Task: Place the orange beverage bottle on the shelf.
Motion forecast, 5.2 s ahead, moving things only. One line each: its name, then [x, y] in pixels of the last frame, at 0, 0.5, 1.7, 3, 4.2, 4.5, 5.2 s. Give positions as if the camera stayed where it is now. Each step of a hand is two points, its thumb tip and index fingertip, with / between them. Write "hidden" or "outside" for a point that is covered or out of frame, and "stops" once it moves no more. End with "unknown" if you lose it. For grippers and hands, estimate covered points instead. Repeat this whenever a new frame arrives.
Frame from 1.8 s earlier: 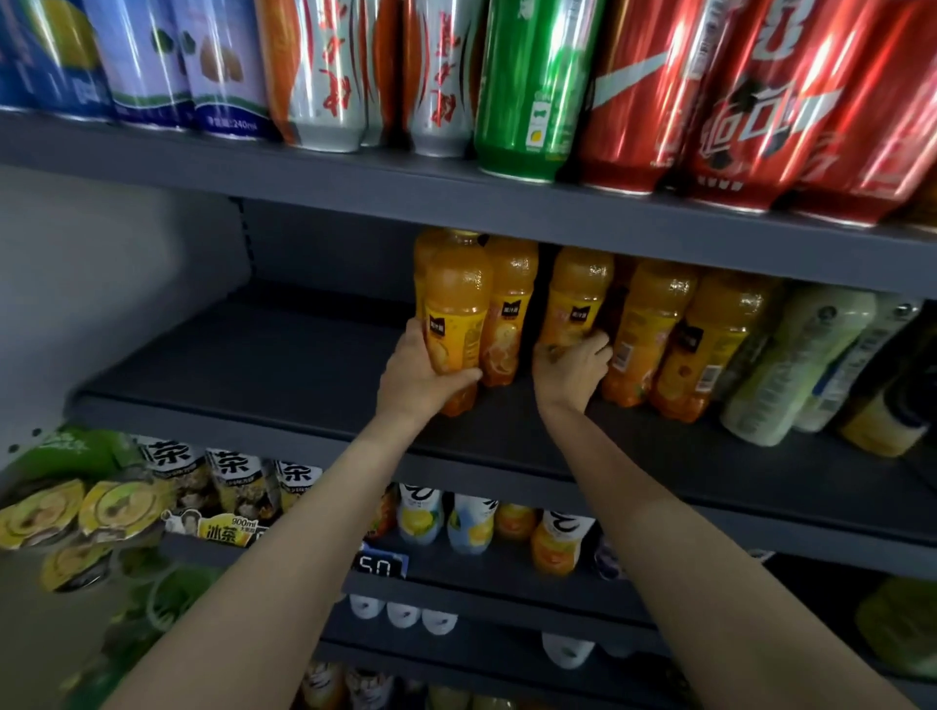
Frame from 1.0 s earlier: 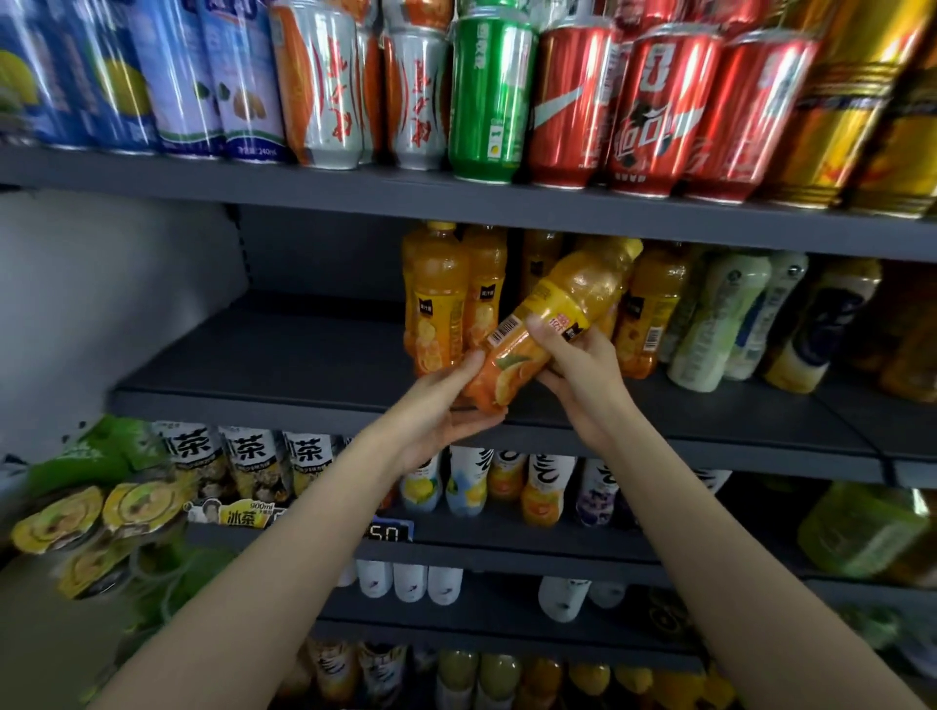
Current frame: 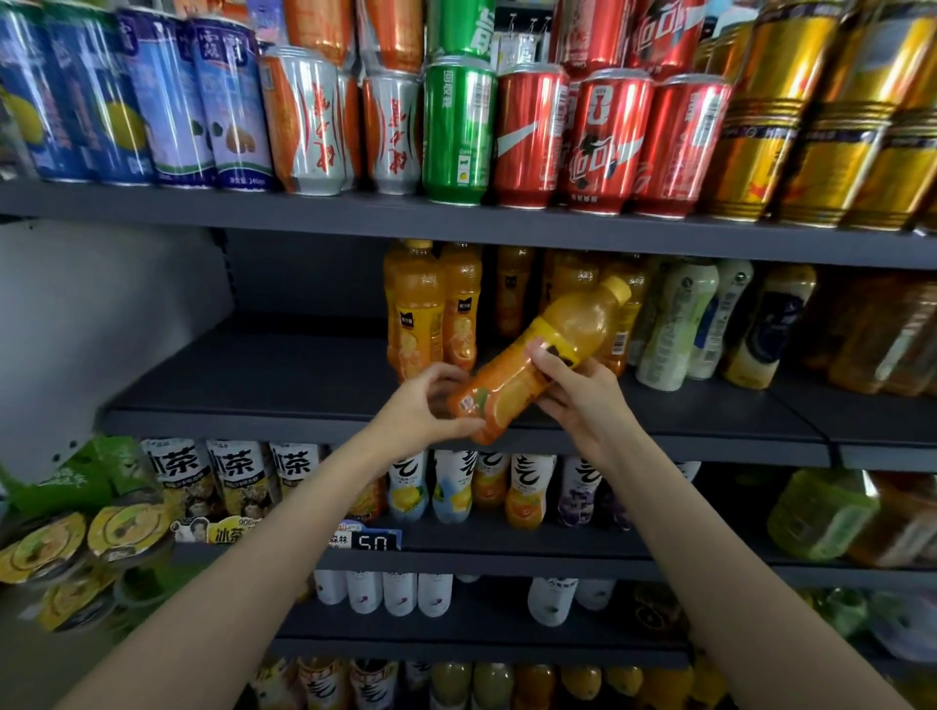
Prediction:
orange juice bottle: [542, 357] [528, 348] [494, 331] [466, 301] stops
orange juice bottle: [512, 290] hidden hidden [513, 288] [537, 350] [534, 375] [560, 355]
left hand: [487, 421]/[472, 374] [497, 410]/[493, 358] [427, 348]/[389, 310] [432, 345]/[400, 322] [502, 383]/[502, 377] [498, 416]/[485, 353] [509, 392]/[507, 327]
right hand: [529, 350]/[536, 341] [499, 372]/[533, 310] [487, 351]/[498, 318] [505, 304]/[514, 302] [522, 362]/[515, 362] [537, 352]/[545, 369] [556, 342]/[562, 350]

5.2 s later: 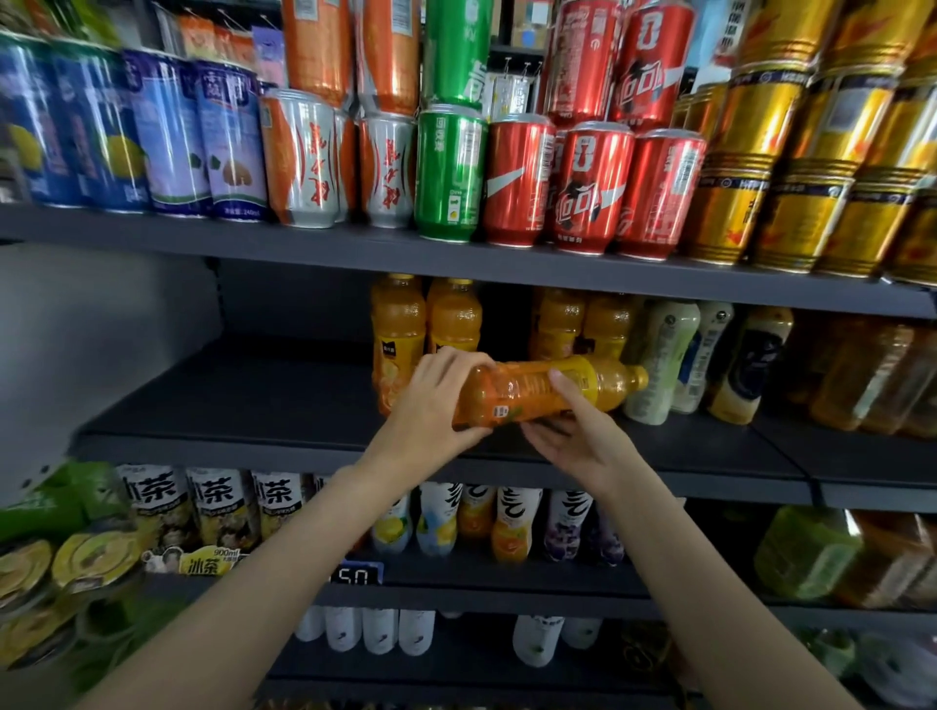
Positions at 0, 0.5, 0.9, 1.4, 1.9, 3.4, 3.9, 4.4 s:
orange juice bottle: [398, 340] [398, 340] [398, 340] [403, 344] [402, 345] [404, 349] [442, 355] [492, 347]
orange juice bottle: [545, 391] [540, 379] [542, 374] [519, 361] [505, 353] [491, 344] [487, 341] hidden
left hand: [495, 426]/[493, 361] [512, 463]/[502, 393] [487, 421]/[486, 379] [408, 372]/[365, 336] [418, 376]/[387, 349] [416, 388]/[392, 347] [446, 399]/[426, 353] [498, 381]/[476, 352]
right hand: [541, 377]/[547, 385] [517, 428]/[541, 368] [515, 415]/[550, 346] [496, 383]/[531, 349] [490, 397]/[516, 366] [479, 374]/[506, 354] [493, 381]/[506, 354] [532, 383]/[569, 349]

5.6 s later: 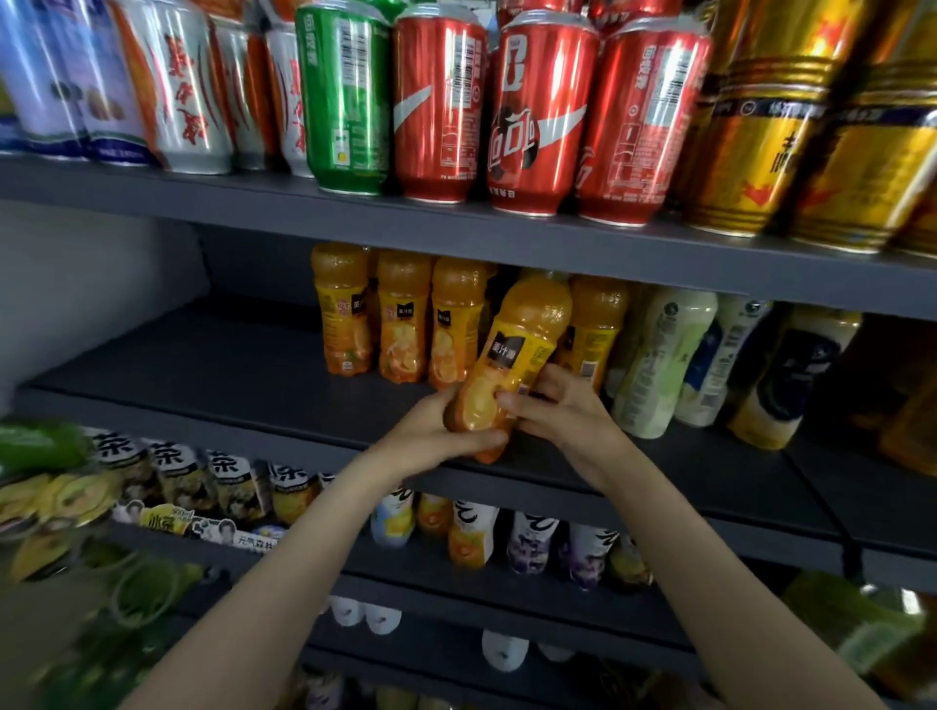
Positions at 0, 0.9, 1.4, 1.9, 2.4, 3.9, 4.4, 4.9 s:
orange juice bottle: [508, 363] [457, 433] [420, 443] [381, 427] [348, 364] [310, 324] stops
orange juice bottle: hidden [505, 306] [505, 306] [505, 306] [505, 306] [506, 355] [452, 398] [446, 405]
left hand: [507, 433]/[499, 387] [454, 457]/[451, 361] [430, 503]/[436, 433] [423, 477]/[394, 396] [417, 427]/[394, 367] [435, 389]/[448, 395] [405, 433]/[393, 355] [420, 474]/[400, 392]
right hand: [494, 399]/[498, 373] [509, 384]/[500, 410] [441, 448]/[478, 400] [421, 423]/[469, 377] [410, 400]/[449, 343] [479, 378]/[497, 361] [484, 376]/[501, 381] [450, 401]/[469, 386]

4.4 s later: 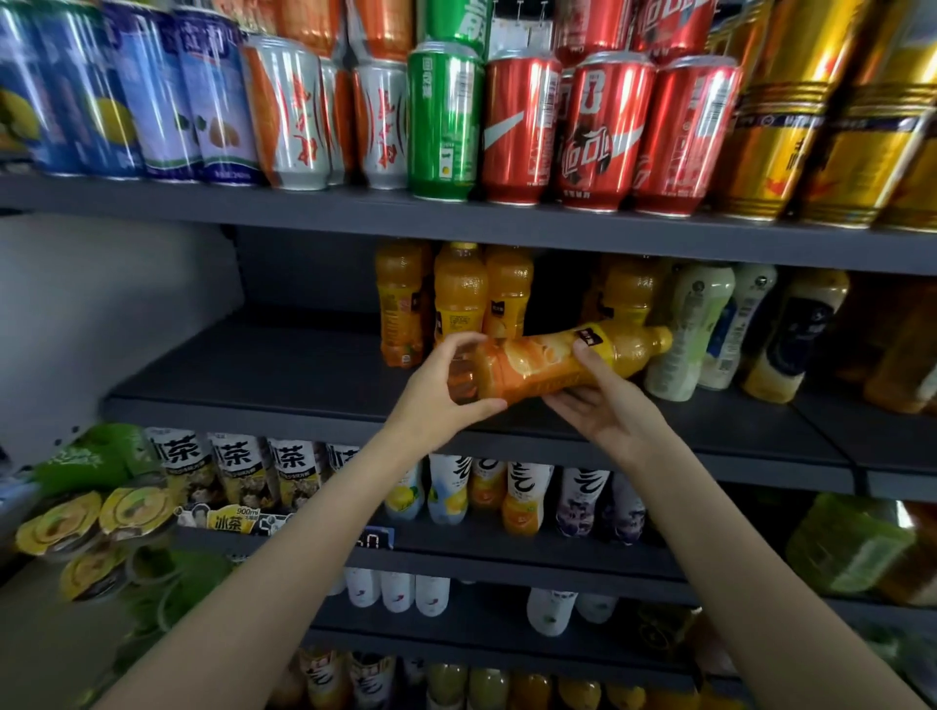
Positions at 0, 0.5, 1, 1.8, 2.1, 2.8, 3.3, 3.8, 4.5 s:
orange juice bottle: [460, 296] [460, 296] [468, 312] [465, 309] [463, 305] [466, 306] [533, 310] [561, 302] [579, 290]
orange juice bottle: [556, 362] [557, 366] [586, 345] [572, 330] [549, 311] [550, 281] [550, 281] hidden hidden
left hand: [509, 397]/[490, 334] [514, 434]/[487, 368] [480, 389]/[467, 348] [475, 354]/[447, 331] [474, 356]/[443, 336] [475, 373]/[444, 323] [478, 379]/[470, 336] [508, 376]/[511, 339] [506, 380]/[507, 341]
right hand: [567, 346]/[568, 354] [546, 367]/[550, 357] [556, 374]/[588, 333] [553, 394]/[576, 355] [533, 353]/[556, 333] [514, 355]/[527, 331] [508, 359]/[533, 337] [531, 339]/[561, 317] [593, 341]/[632, 331]

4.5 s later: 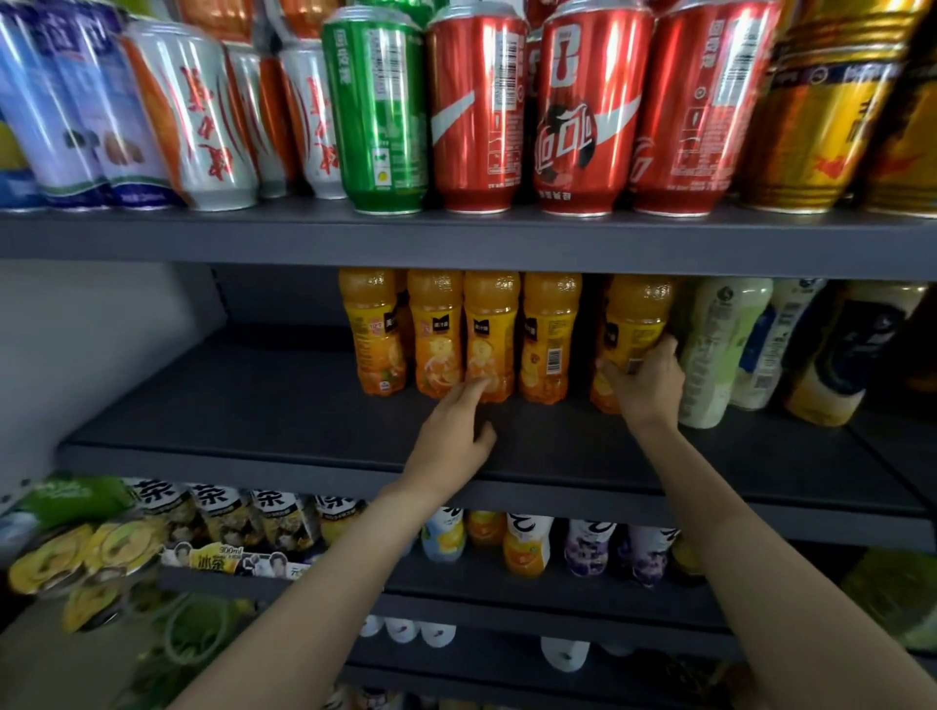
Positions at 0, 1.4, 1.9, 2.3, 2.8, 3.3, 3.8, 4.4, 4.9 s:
orange juice bottle: [630, 343] [591, 526] [559, 493] [509, 407] [507, 353] [499, 353] [496, 346] stops
orange juice bottle: hidden [647, 335] [647, 335] [647, 335] [623, 327] [618, 338] [632, 395] [646, 466] [663, 502]
left hand: [491, 415]/[492, 367] [525, 495]/[508, 399] [557, 500]/[534, 417] [539, 445]/[507, 379] [530, 395]/[496, 345] [525, 397]/[495, 343] [559, 388]/[561, 389] [567, 449]/[532, 373] [570, 477]/[563, 379]
right hand: [598, 361]/[646, 345] [594, 402]/[601, 401] [535, 468]/[558, 390] [508, 418]/[537, 334] [604, 342]/[653, 322] [603, 345]/[636, 336] [613, 401]/[601, 365] [636, 384]/[633, 383] [636, 387]/[641, 401]

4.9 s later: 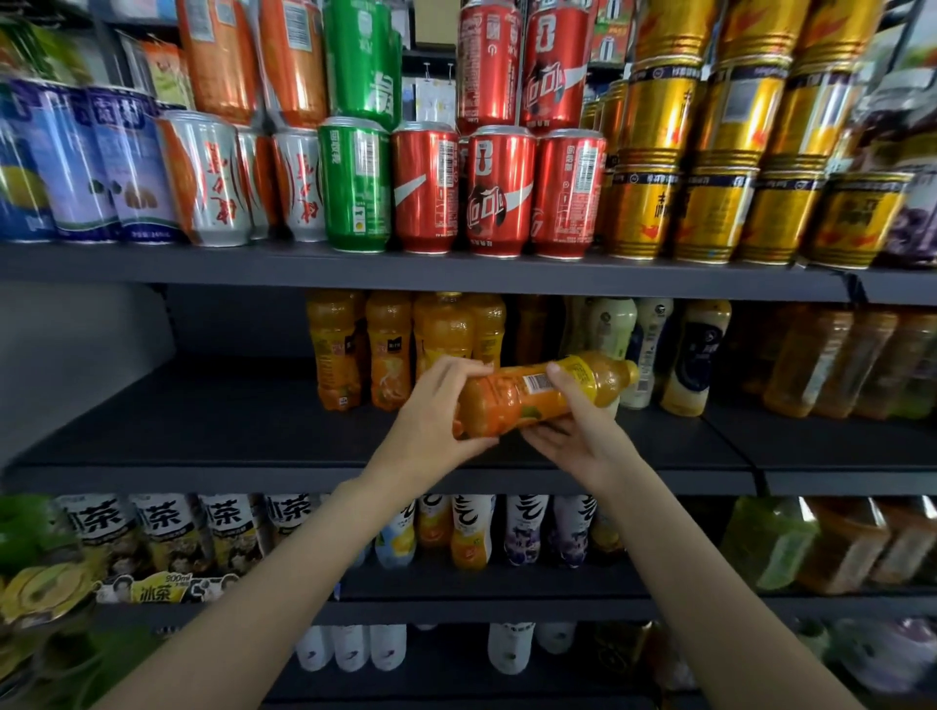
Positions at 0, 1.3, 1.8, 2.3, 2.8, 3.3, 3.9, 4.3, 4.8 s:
orange juice bottle: [445, 332] [442, 361] [439, 357] [441, 355] [437, 348] stops
orange juice bottle: [542, 394] [490, 352] [495, 346] stops
orange juice bottle: [530, 328] [530, 328] [537, 337] [534, 345] [552, 364] [546, 387] [514, 396] [545, 402] [570, 382]
left hand: [500, 437]/[492, 365] [463, 375]/[435, 354] [460, 380]/[420, 355] [460, 382]/[419, 354] [459, 401]/[444, 375] [502, 423]/[488, 405] [495, 435]/[469, 363] [481, 460]/[481, 400] [476, 420]/[460, 377]
right hand: [541, 371]/[547, 384] [474, 382]/[503, 350] [520, 345]/[538, 343] [529, 367]/[541, 358] [530, 378]/[557, 368] [549, 381]/[545, 374] [541, 376]/[524, 383] [537, 401]/[536, 392] [544, 423]/[570, 376]

